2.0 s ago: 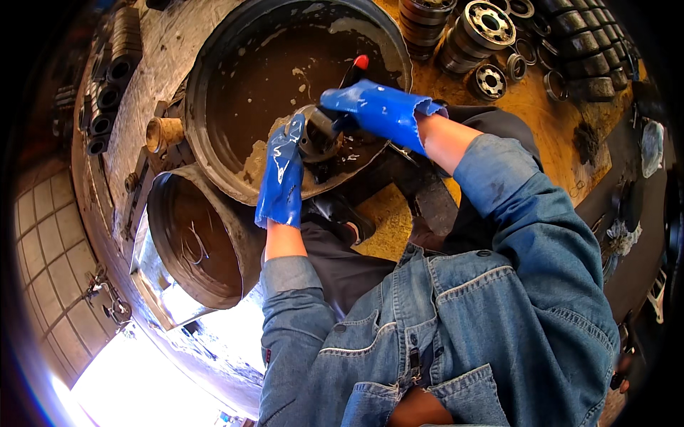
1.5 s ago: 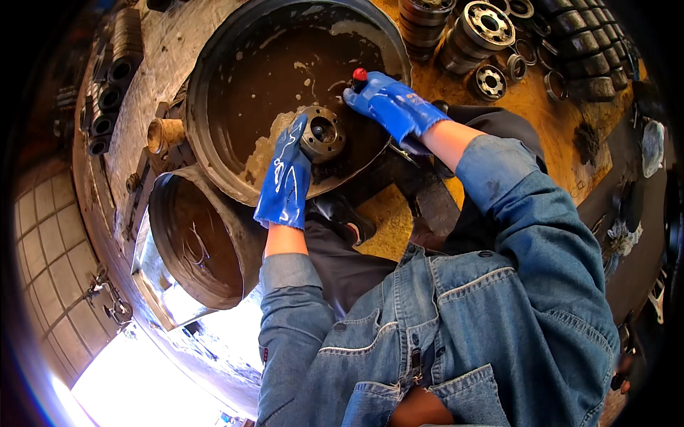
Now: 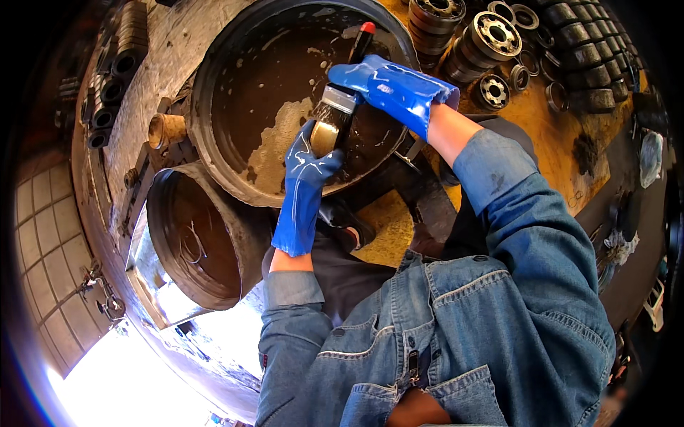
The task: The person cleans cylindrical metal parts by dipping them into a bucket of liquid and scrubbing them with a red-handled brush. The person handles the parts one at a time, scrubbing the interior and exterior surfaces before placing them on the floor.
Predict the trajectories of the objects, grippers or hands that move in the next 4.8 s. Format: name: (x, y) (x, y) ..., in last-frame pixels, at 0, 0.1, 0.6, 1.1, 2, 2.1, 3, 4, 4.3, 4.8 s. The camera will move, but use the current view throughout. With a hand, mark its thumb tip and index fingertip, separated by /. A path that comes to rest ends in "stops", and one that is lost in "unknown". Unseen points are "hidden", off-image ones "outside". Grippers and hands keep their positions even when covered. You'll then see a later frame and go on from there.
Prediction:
red-tipped paintbrush: (346, 82) (354, 76) (346, 83) (332, 108) (302, 134) (308, 140) (362, 62) (351, 100) stops
cylindrical metal part with holes: (328, 137) (324, 132) (308, 134) (281, 136) (293, 137) (288, 134) (346, 123) (332, 132) (328, 134) (322, 128)
left hand: (340, 151)/(322, 122) (336, 150)/(320, 121) (278, 127)/(296, 116) (284, 132)/(266, 125) (300, 132)/(270, 119) (299, 144)/(267, 127) (356, 119)/(348, 99) (322, 136)/(289, 126) (313, 136)/(319, 123) (336, 129)/(315, 123)
right hand: (340, 85)/(343, 84) (349, 80)/(350, 81) (343, 81)/(338, 90) (325, 107)/(322, 110) (290, 143)/(289, 134) (308, 152)/(300, 144) (342, 63)/(352, 71) (340, 111)/(355, 115) (340, 113)/(357, 119) (350, 92)/(364, 88)

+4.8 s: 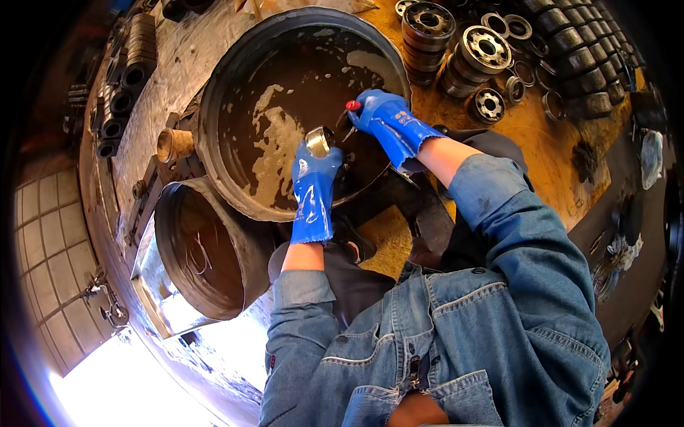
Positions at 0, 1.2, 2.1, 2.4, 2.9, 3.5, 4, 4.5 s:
red-tipped paintbrush: (348, 120) (355, 104) (350, 111) (337, 125) (334, 137) (325, 145) (351, 119) (342, 163)
left hand: (335, 148)/(315, 142) (325, 152)/(318, 141) (312, 157)/(311, 148) (293, 140)/(309, 137) (290, 145)/(306, 142) (285, 144)/(305, 143) (294, 139)/(310, 141) (309, 134)/(316, 140)
right hand: (347, 113)/(361, 108) (341, 114)/(349, 113) (348, 114)/(359, 123) (331, 118)/(323, 132) (324, 146)/(339, 152) (317, 154)/(312, 149) (343, 127)/(356, 134) (344, 160)/(340, 145)

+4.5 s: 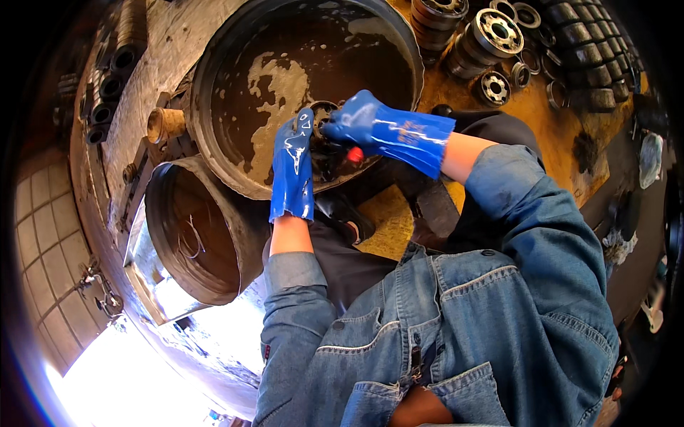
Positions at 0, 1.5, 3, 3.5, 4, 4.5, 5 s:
red-tipped paintbrush: (340, 143) (332, 114) (340, 106) (335, 107) (353, 81) (359, 91) (360, 74)
cylindrical metal part with holes: (324, 130) (315, 138) (318, 131) (318, 134) (321, 132) (325, 130) (290, 119)
left hand: (305, 112)/(312, 118) (295, 134)/(291, 122) (294, 136)/(293, 126) (294, 144)/(296, 132) (303, 143)/(302, 134) (315, 126)/(314, 121) (271, 125)/(279, 114)
right hand: (342, 139)/(337, 124) (324, 124)/(326, 131) (330, 111)/(331, 110) (324, 114)/(332, 111) (339, 89)/(353, 87) (351, 104)/(366, 97) (345, 91)/(361, 89)

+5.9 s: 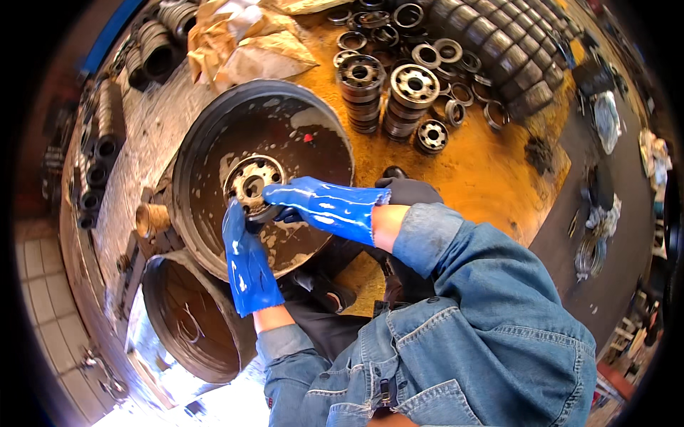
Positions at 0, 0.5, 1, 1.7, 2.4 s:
cylindrical metal part with holes: (256, 186) (285, 132) (469, 113) (434, 147) (427, 136)
left hand: (231, 201)/(241, 190) (291, 227)/(282, 223) (306, 229)/(289, 224) (307, 243)/(292, 237) (310, 241)/(294, 236)
right hand: (268, 192)/(264, 206) (306, 143)/(281, 155) (483, 124)/(470, 127) (439, 155)/(433, 156) (437, 164)/(443, 164)

